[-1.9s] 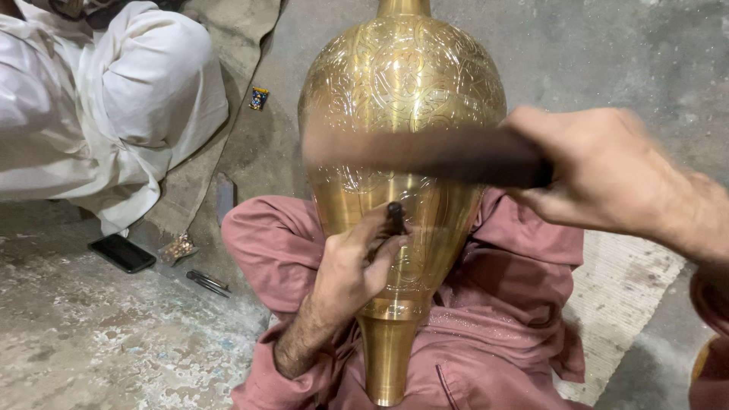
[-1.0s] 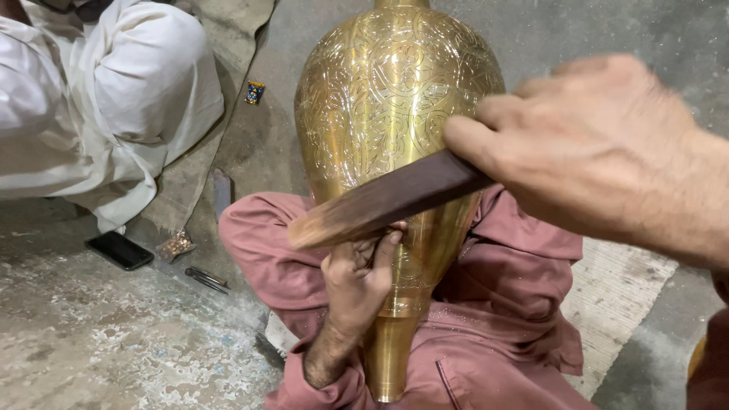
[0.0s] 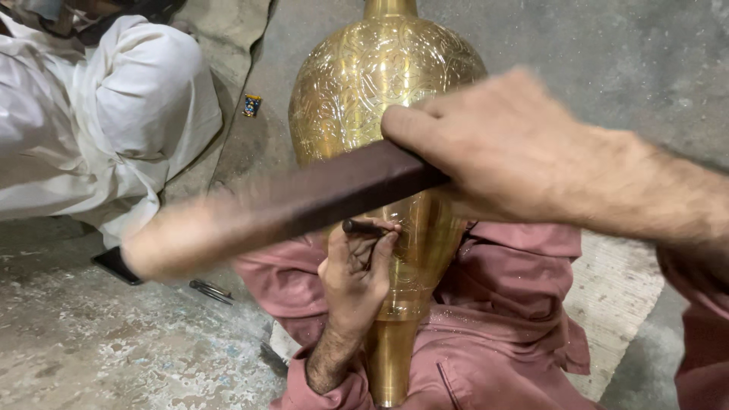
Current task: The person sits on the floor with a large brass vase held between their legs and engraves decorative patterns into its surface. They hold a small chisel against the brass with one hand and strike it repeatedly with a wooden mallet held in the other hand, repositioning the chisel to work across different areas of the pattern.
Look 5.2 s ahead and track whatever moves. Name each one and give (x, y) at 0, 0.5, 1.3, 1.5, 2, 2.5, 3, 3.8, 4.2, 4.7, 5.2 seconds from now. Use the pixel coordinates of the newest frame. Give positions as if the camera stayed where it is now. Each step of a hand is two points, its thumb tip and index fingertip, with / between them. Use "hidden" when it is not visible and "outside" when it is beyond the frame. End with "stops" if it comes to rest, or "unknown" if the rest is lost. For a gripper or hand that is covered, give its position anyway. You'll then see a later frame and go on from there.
wooden mallet stick: (359, 182) (399, 183) (456, 153) (445, 157) (443, 164) (467, 145) (421, 187) (409, 164) (380, 178) (422, 186) (440, 186)
small dark metal chisel: (369, 228) (383, 221) (395, 207) (394, 210) (410, 208) (410, 209) (385, 232) (374, 225) (376, 228) (380, 233) (396, 229)
left hand: (386, 238)/(370, 222) (393, 238)/(381, 222) (397, 229)/(392, 193) (396, 234)/(391, 194) (403, 232)/(402, 207) (402, 235)/(403, 200) (393, 246)/(381, 226) (390, 237)/(377, 214) (390, 239)/(378, 220) (393, 243)/(384, 225) (400, 242)/(400, 225)
right hand: (408, 169)/(416, 142) (449, 154)/(447, 148) (511, 175)/(516, 158) (497, 168)/(503, 148) (490, 171)/(493, 151) (504, 170)/(496, 152) (503, 177)/(491, 165) (510, 166)/(493, 148) (446, 169)/(442, 140) (486, 164)/(485, 146) (502, 179)/(493, 156)

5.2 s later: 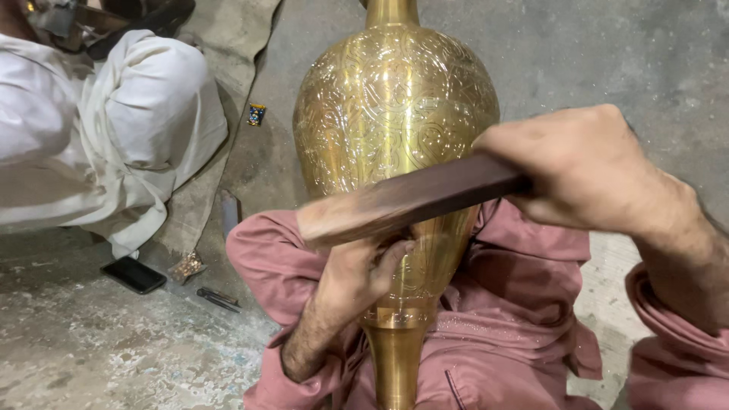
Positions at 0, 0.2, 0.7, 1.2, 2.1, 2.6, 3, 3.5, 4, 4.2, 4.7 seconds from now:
wooden mallet stick: (444, 191) (456, 193) (507, 167) (543, 223) (502, 223) (485, 240) (559, 295) (559, 223) (560, 215) (561, 213) (558, 184)
small dark metal chisel: (401, 235) (417, 233) (422, 226) (350, 237) (418, 229) (470, 270) (463, 274) (320, 198) (337, 238) (344, 217) (405, 169)
left hand: (406, 248)/(405, 231) (416, 245)/(416, 228) (414, 251)/(416, 217) (367, 254)/(357, 223) (414, 253)/(422, 215) (418, 261)/(471, 259) (426, 270)/(470, 262) (335, 216)/(332, 186) (355, 257)/(345, 230) (362, 236)/(355, 213) (408, 202)/(399, 162)
right hand: (507, 183)/(497, 161) (519, 190)/(515, 170) (530, 200)/(532, 178) (508, 265)/(517, 258) (493, 268)/(506, 233) (475, 288)/(490, 261) (551, 291)/(524, 280) (523, 244)/(523, 239) (524, 242)/(530, 236) (524, 241)/(531, 234) (523, 228)/(537, 212)

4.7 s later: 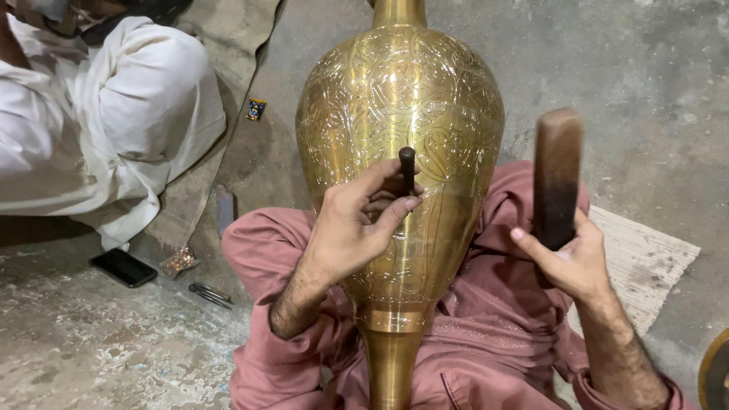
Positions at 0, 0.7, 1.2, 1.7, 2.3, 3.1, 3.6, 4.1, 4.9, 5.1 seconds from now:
wooden mallet stick: (556, 191) (493, 104) (445, 114) (463, 82) (455, 92) (434, 133) (393, 140) (494, 122) (444, 128) (368, 132)
small dark metal chisel: (408, 172) (391, 170) (403, 164) (412, 160) (420, 165) (387, 189) (385, 197) (377, 183) (388, 195) (373, 194)
left hand: (409, 205)/(401, 165) (400, 197)/(387, 160) (407, 192)/(402, 167) (410, 192)/(405, 155) (414, 194)/(415, 162) (395, 208)/(386, 195) (395, 214)/(385, 199) (397, 196)/(382, 181) (396, 208)/(383, 196) (384, 210)/(373, 188)
right hand: (520, 234)/(534, 219) (517, 137)/(535, 104) (495, 124)/(501, 100) (499, 132)/(515, 103) (489, 144)/(501, 113) (490, 126)/(494, 106) (468, 140)/(463, 112) (532, 114)/(527, 100) (469, 103)/(469, 86) (438, 135)/(420, 77)

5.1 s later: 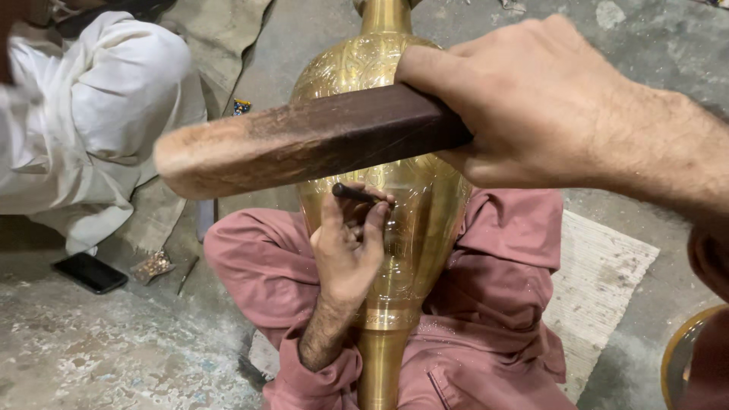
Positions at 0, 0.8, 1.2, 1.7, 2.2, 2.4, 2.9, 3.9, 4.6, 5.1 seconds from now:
wooden mallet stick: (359, 131) (373, 153) (361, 157) (404, 141) (428, 131) (450, 133) (490, 135) (481, 151) (421, 123) (472, 164)
small dark metal chisel: (360, 195) (355, 202) (356, 203) (365, 199) (385, 182) (395, 182) (402, 178) (405, 187) (377, 197) (404, 172)
left hand: (371, 211)/(360, 189) (364, 231)/(355, 201) (368, 231)/(364, 202) (376, 209)/(373, 193) (390, 203)/(387, 189) (393, 204)/(390, 179) (400, 204)/(400, 167) (404, 212)/(407, 175) (383, 215)/(371, 201) (404, 199)/(405, 160)
right hand: (427, 136)/(410, 80) (421, 129)/(423, 112) (399, 141)/(404, 123) (426, 131)/(434, 114) (473, 131)/(452, 112) (489, 133)/(470, 112) (511, 167)/(511, 147) (505, 182)/(521, 160) (460, 146)/(449, 113) (507, 196)/(507, 176)

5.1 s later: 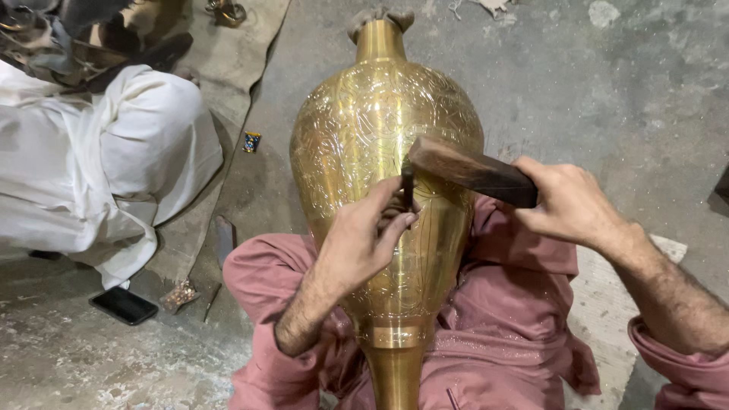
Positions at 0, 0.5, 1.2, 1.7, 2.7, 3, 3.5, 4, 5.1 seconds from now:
wooden mallet stick: (478, 173) (536, 122) (515, 150) (511, 154) (468, 189) (506, 145) (411, 190) (505, 138) (512, 93)
small dark metal chisel: (408, 188) (417, 192) (419, 185) (428, 184) (380, 222) (367, 232) (381, 211) (396, 189) (411, 180)
left hand: (411, 214)/(408, 177) (413, 220)/(413, 182) (412, 212)/(419, 178) (418, 211)/(429, 170) (386, 244)/(377, 229) (389, 231)/(368, 222) (386, 236)/(379, 229) (401, 211)/(392, 195) (410, 208)/(413, 171)
right hand: (517, 202)/(515, 181) (538, 164)/(549, 136) (535, 182)/(543, 166) (541, 176)/(544, 157) (472, 172)/(483, 143) (507, 149)/(527, 130) (452, 154)/(466, 141) (552, 147)/(546, 122) (514, 152)/(512, 113)

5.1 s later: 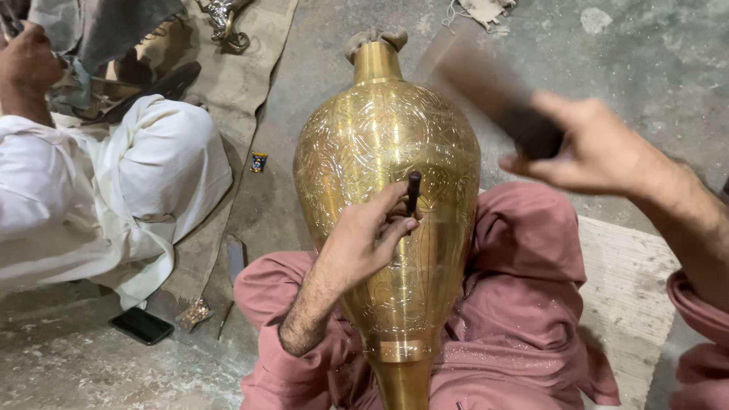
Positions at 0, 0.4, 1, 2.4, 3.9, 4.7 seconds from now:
wooden mallet stick: (507, 105) (494, 160) (509, 132) (507, 171) (426, 145) (417, 198)
small dark metal chisel: (412, 194) (407, 191) (416, 189) (417, 201) (370, 232) (373, 243)
left hand: (413, 221)/(413, 185) (410, 217)/(405, 182) (415, 216)/(413, 182) (411, 229)/(419, 192) (384, 244)/(372, 230) (395, 248)/(376, 236)
right hand: (513, 161)/(508, 124) (538, 178)/(536, 160) (541, 156)/(535, 132) (554, 191)/(561, 177) (470, 181)/(470, 151) (456, 166)/(467, 159)

